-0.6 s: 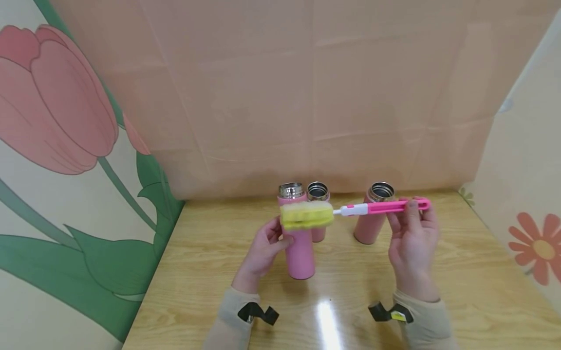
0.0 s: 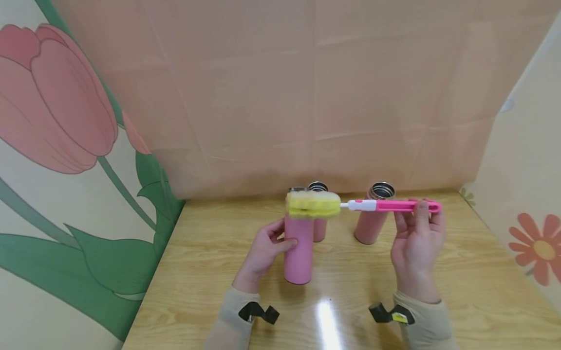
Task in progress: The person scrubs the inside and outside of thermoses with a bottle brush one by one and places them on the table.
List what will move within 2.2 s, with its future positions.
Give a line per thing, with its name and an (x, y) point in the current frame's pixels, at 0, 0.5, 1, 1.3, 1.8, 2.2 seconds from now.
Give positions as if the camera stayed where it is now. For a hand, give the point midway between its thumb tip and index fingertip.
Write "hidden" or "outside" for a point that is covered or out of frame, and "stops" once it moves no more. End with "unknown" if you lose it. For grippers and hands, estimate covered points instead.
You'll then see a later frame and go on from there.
pink-handled bottle brush with yellow sponge: (363, 205) (363, 203) (363, 206) (358, 214) (352, 222) (347, 234)
tall pink thermos: (299, 236) (300, 236) (299, 235) (297, 233) (291, 226) (288, 223)
left hand: (308, 227) (306, 227) (303, 226) (301, 224) (295, 219) (293, 217)
right hand: (433, 201) (434, 201) (431, 199) (422, 198) (413, 200) (401, 203)

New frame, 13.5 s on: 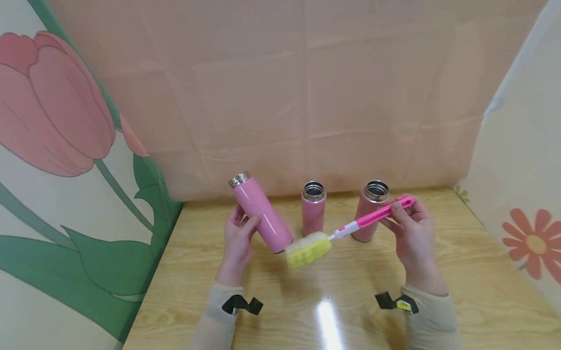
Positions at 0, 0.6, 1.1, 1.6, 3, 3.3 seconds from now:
pink-handled bottle brush with yellow sponge: (348, 229) (352, 227) (354, 230) (356, 232) (388, 169) (370, 157)
tall pink thermos: (261, 213) (213, 222) (200, 222) (185, 233) (179, 239) (179, 239)
left hand: (264, 205) (218, 217) (204, 219) (189, 231) (264, 213) (305, 207)
right hand: (406, 202) (410, 200) (411, 203) (414, 205) (474, 146) (437, 124)

